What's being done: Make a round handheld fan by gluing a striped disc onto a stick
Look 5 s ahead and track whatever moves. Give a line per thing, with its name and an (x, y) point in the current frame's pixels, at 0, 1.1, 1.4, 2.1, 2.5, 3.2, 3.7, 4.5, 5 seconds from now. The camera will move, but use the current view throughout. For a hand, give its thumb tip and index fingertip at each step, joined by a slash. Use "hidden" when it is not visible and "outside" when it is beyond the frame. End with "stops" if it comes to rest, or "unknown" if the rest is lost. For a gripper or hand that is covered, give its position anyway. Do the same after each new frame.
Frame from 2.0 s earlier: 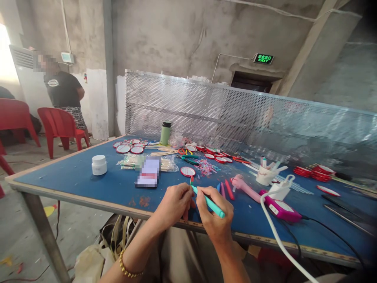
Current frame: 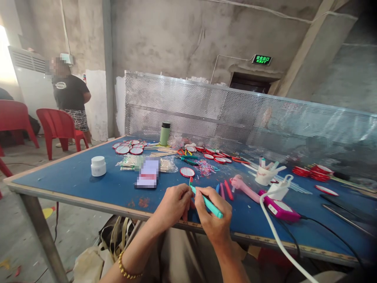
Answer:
teal marker pen: (207, 202) (211, 198) (216, 194) (212, 194) (212, 199) (210, 199) stops
right hand: (199, 193)/(195, 195) (203, 193)/(199, 187) (209, 188)/(204, 184) (208, 188)/(203, 187) (205, 193)/(199, 190) stops

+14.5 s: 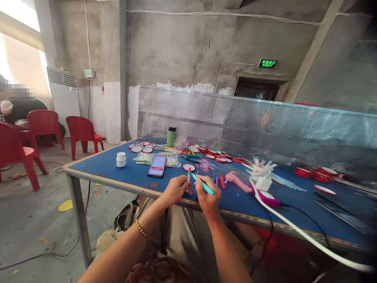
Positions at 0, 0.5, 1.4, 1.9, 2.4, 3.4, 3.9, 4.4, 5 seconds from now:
teal marker pen: (203, 184) (202, 184) (202, 183) (204, 185) (203, 186) (208, 180) (225, 166) (218, 171) (210, 177)
right hand: (199, 180)/(195, 179) (198, 179)/(194, 177) (199, 179)/(195, 177) (200, 180)/(196, 177) (199, 180)/(193, 178) (205, 176)/(204, 176) (223, 169)/(218, 166) (207, 175)/(206, 174) (221, 161)/(221, 165)

